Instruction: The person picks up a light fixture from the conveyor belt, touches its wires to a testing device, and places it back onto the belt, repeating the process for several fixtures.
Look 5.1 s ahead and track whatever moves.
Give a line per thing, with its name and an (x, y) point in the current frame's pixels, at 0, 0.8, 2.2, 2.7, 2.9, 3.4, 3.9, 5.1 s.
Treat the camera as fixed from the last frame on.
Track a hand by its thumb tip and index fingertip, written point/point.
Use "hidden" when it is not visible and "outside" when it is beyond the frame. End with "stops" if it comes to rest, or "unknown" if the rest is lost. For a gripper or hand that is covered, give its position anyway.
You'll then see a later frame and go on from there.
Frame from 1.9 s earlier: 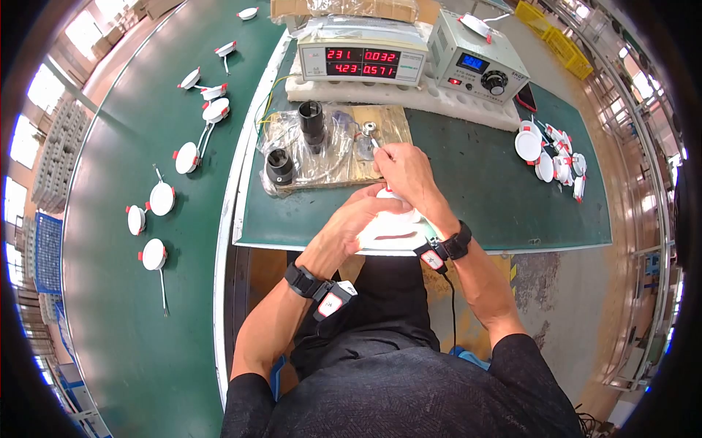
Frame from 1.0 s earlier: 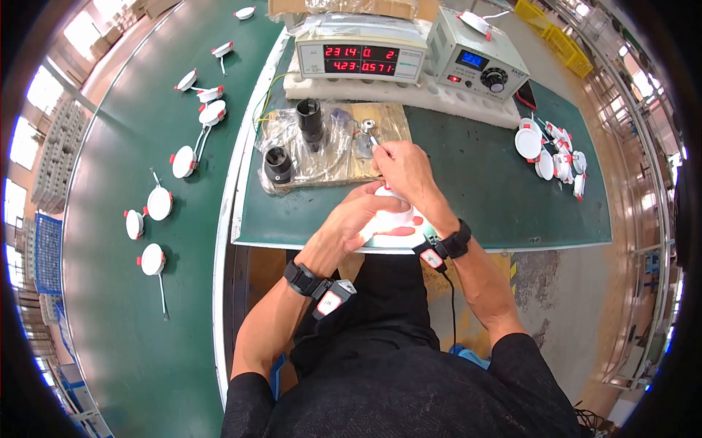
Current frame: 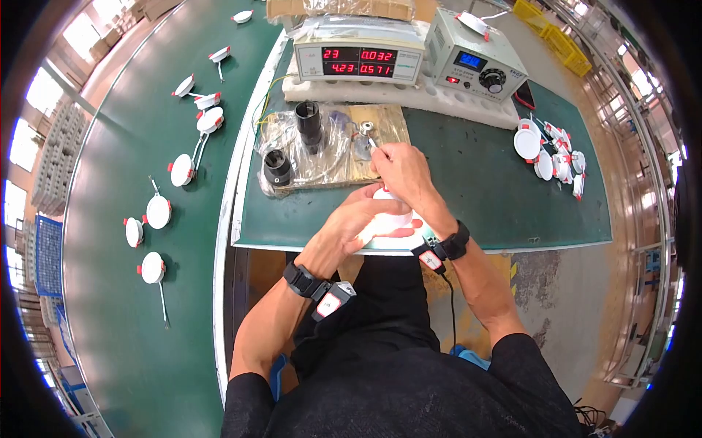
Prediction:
white round light fixture with red clips: (392, 208) (388, 214) (306, 250) (212, 429) outside stops
white round light fixture with red clips: (151, 267) (151, 267) (151, 267) (151, 267) (151, 267) (177, 311) (247, 352) (367, 316)
left hand: (405, 207)/(408, 193) (399, 214)/(405, 198) (290, 234)/(305, 229) (205, 420)/(203, 424) (190, 353)/(174, 351) (197, 339)/(189, 337) (241, 366)/(234, 358) (318, 269)/(325, 260)
right hand: (375, 151)/(380, 166) (371, 157)/(376, 171) (380, 169)/(376, 180) (322, 255)/(329, 264) (318, 267)/(322, 273) (262, 312)/(274, 314) (258, 363)/(225, 354) (346, 279)/(345, 283)

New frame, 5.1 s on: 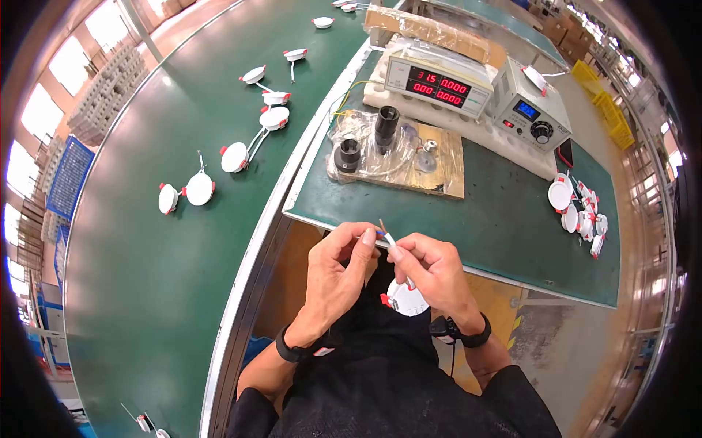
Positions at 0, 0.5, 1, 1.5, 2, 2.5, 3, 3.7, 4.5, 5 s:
white round light fixture with red clips: (407, 296) (424, 255) (444, 220) (443, 214) (443, 215) (443, 215) (444, 214) (443, 216) (434, 224) (150, 370)
left hand: (372, 234)/(379, 230) (425, 246)/(433, 228) (449, 218)/(457, 210) (451, 210)/(458, 202) (454, 212)/(458, 204) (453, 212)/(458, 204) (456, 209)/(459, 206) (455, 215)/(459, 206) (437, 206)/(443, 211) (145, 336)/(133, 337)
right hand: (397, 251)/(392, 259) (441, 193)/(432, 205) (437, 168)/(436, 183) (437, 163)/(436, 177) (437, 164)/(438, 176) (438, 165)/(437, 175) (437, 164)/(436, 176) (437, 165)/(436, 176) (444, 170)/(440, 181) (430, 209)/(427, 225)

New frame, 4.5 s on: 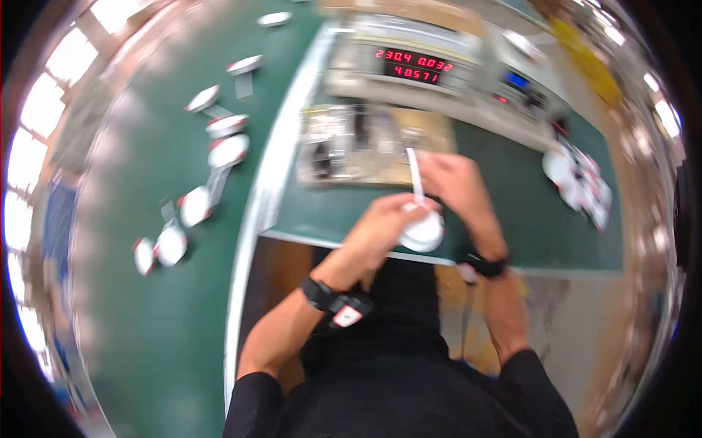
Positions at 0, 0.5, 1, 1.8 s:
white round light fixture with red clips: (420, 228) (167, 413) (124, 350) (164, 437)
left hand: (422, 207)/(430, 210) (159, 373)/(148, 375) (159, 341)/(149, 333) (151, 253)/(138, 246)
right hand: (426, 162)/(424, 172) (413, 216)/(412, 232) (407, 230)/(408, 247) (371, 269)/(373, 278)

